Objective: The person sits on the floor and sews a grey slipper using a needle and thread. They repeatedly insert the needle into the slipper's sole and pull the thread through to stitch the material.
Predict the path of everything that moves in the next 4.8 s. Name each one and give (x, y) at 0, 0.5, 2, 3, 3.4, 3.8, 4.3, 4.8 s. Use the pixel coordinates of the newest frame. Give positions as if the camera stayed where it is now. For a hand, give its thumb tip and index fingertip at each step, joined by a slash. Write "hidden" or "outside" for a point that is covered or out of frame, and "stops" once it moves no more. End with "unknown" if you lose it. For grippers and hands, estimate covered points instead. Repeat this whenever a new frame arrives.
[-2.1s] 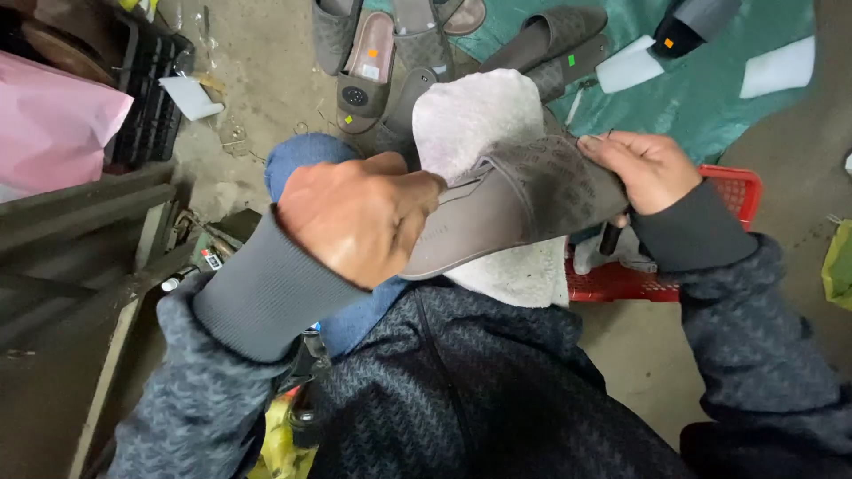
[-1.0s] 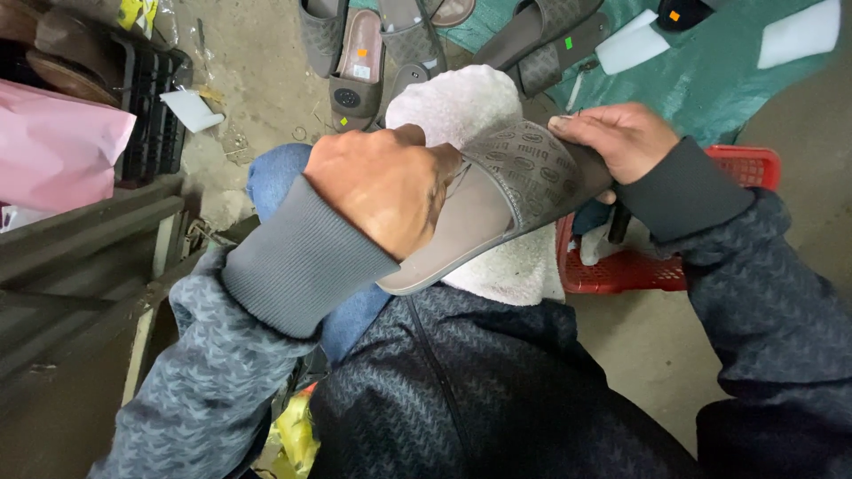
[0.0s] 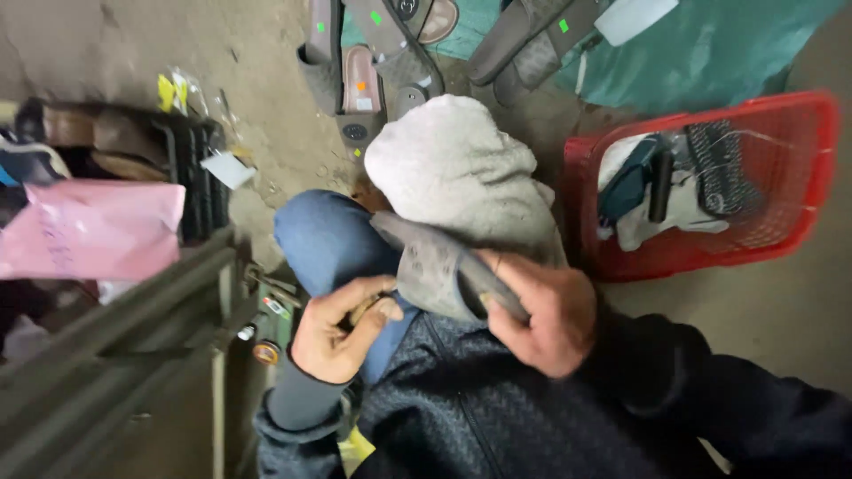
grey patterned slide slipper: (446, 271) (431, 277) (397, 290) (392, 290) (410, 293) (410, 289) stops
stitching awl with metal needle: (370, 303) (354, 307) (357, 318) (365, 331) (380, 331) (379, 331) (388, 316) (393, 309)
thin dark sewing thread: hidden hidden hidden (477, 269) (448, 278) (507, 254) (468, 318) (466, 286)
left hand: (381, 315)/(396, 288) (376, 306)/(383, 292) (375, 334)/(375, 315) (392, 341)/(383, 325) (397, 341)/(391, 328) (403, 341)/(389, 332) (419, 327)/(387, 324) (410, 320)/(390, 315)
right hand: (492, 305)/(474, 258) (465, 304)/(458, 272) (411, 353)/(414, 304) (429, 317)/(411, 286) (477, 297)/(448, 283) (465, 332)/(447, 301) (531, 341)/(518, 339) (475, 294)/(449, 275)

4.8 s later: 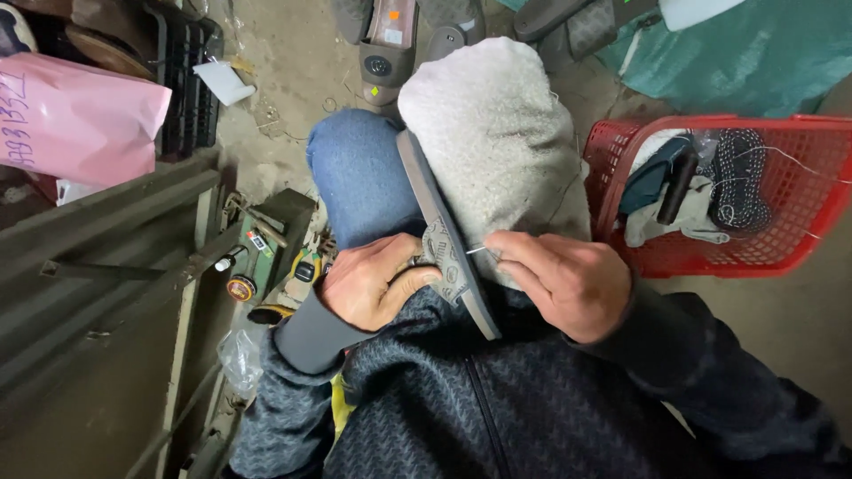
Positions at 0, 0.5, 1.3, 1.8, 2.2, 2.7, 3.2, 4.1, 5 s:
grey patterned slide slipper: (446, 237) (441, 228) (442, 233) (433, 216) (447, 243) (450, 242) (452, 238) (435, 247) (436, 249)
stitching awl with metal needle: (421, 261) (406, 259) (383, 258) (371, 262) (389, 265) (408, 260) (348, 269) hidden (363, 258)
thin dark sewing thread: (495, 249) hidden hidden hidden hidden hidden (404, 242) (398, 245) (395, 245)
left hand: (440, 275)/(416, 267) (443, 272)/(399, 264) (447, 273)/(379, 239) (421, 287)/(373, 252) (433, 287)/(389, 265) (452, 270)/(419, 246) (404, 283)/(342, 252) (378, 274)/(345, 270) (382, 262)/(376, 244)
right hand: (509, 258)/(487, 234) (498, 238)/(433, 240) (481, 243)/(457, 256) (454, 273)/(418, 253) (452, 297)/(416, 228) (458, 293)/(427, 234) (464, 293)/(431, 233) (529, 282)/(494, 282) (393, 242)/(399, 245)

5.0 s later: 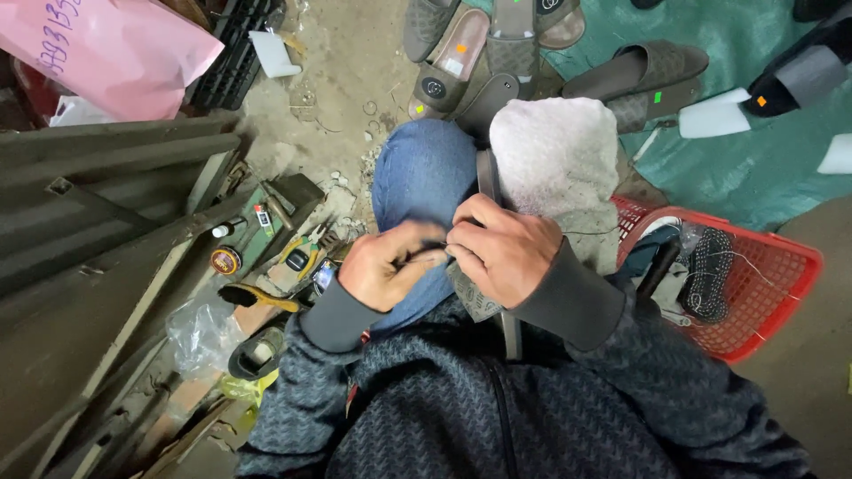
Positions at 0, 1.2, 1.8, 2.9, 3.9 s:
grey patterned slide slipper: (493, 259) (579, 240) (574, 245) (573, 252) (567, 243)
stitching awl with metal needle: (423, 250) (593, 241) (562, 267) (518, 228) (558, 241)
left hand: (441, 258)/(440, 240) (576, 238)/(601, 224) (558, 260)/(560, 235) (536, 231)/(524, 233) (557, 238)/(546, 236)
right hand: (457, 242)/(458, 247) (670, 249)/(654, 223) (660, 262)/(650, 236) (662, 280)/(650, 255) (662, 271)/(645, 250)

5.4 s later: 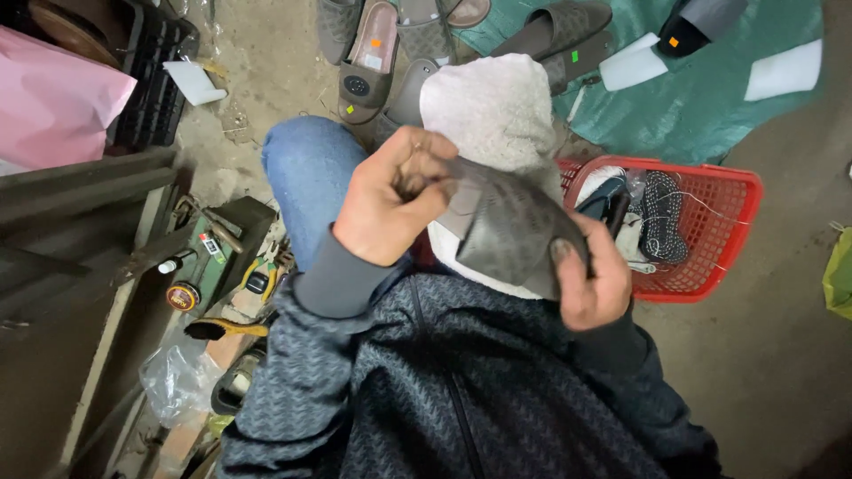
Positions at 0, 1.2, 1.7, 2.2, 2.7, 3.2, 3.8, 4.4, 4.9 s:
grey patterned slide slipper: (495, 224) (426, 244) (426, 244) (426, 244) (431, 252) (444, 238) (478, 242) (498, 244) (496, 238)
stitching awl with metal needle: (410, 184) (335, 259) (332, 253) (344, 254) (304, 264) (366, 295) hidden hidden hidden
thin dark sewing thread: hidden (490, 234) (463, 230) (484, 260) hidden hidden hidden hidden hidden
left hand: (445, 188)/(452, 152) (352, 260)/(364, 252) (352, 246)/(373, 243) (364, 253)/(378, 240) (314, 295)/(298, 250) (357, 306)/(371, 281) (403, 244)/(397, 249) (435, 215)/(428, 225) (433, 218)/(435, 224)
right hand: (563, 242)/(557, 219) (579, 241)/(593, 203) (472, 272)/(470, 293) (509, 316)/(506, 322) (459, 316)/(453, 313) (488, 277)/(473, 282) (509, 262)/(467, 257) (514, 248)/(483, 260) (528, 246)/(494, 266)

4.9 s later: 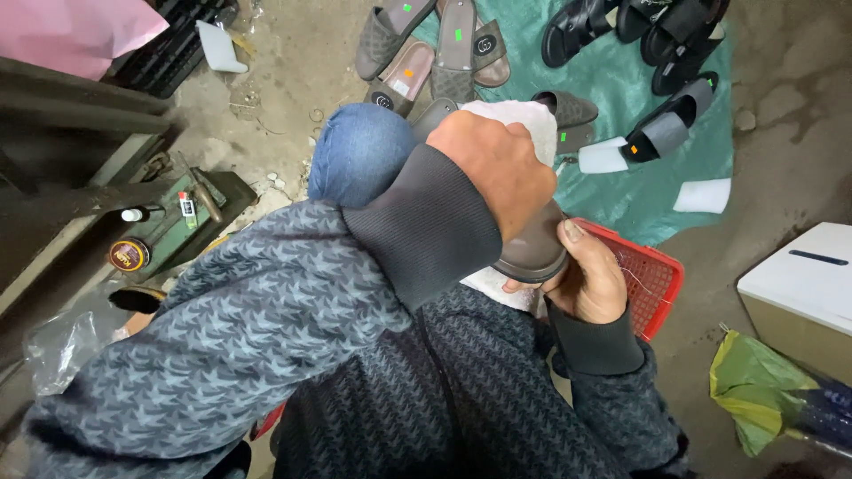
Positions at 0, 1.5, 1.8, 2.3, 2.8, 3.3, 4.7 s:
grey patterned slide slipper: (526, 233) (492, 210) (497, 213) (519, 228) (522, 231) (516, 231) (420, 204)
left hand: (506, 181)/(502, 190) (488, 173)/(491, 173) (487, 163)/(483, 173) (506, 168)/(498, 183) (513, 179)/(504, 189) (510, 197)/(503, 207) (437, 210)/(457, 191)
right hand: (578, 224)/(540, 240) (550, 220)/(524, 215) (558, 223)/(532, 222) (568, 225)/(533, 239) (561, 228)/(538, 242) (543, 263)/(557, 232) (465, 237)/(483, 201)

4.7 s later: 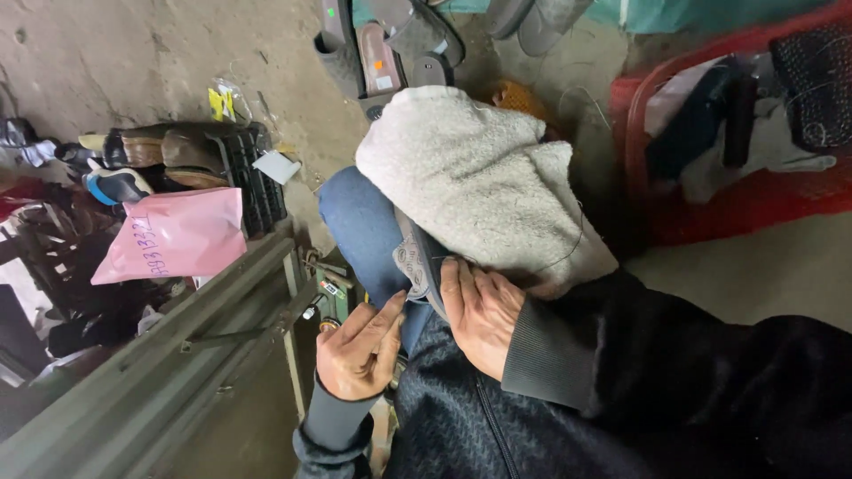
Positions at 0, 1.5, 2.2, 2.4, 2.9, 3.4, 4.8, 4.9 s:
grey patterned slide slipper: (423, 266) (411, 301) (412, 303) (412, 301) (410, 304) (408, 306) (387, 315) (384, 315)
stitching awl with metal needle: (399, 301) (374, 338) (373, 342) (374, 340) (372, 342) stops
thin dark sewing thread: (566, 253) (443, 306) (472, 228) (462, 214) (437, 329) (415, 431) (467, 252) (463, 253)
left hand: (396, 326)/(402, 296) (375, 339)/(382, 330) (376, 338)/(386, 329) (375, 338)/(385, 331) (375, 343)/(385, 334) (375, 346)/(382, 335) (368, 346)/(378, 339) (366, 346)/(378, 338)
right hand: (459, 300)/(452, 257) (461, 308)/(444, 295) (440, 221)/(419, 210) (424, 212)/(411, 202) outside/(413, 467) outside (381, 324)/(378, 319) (376, 324)/(377, 321)

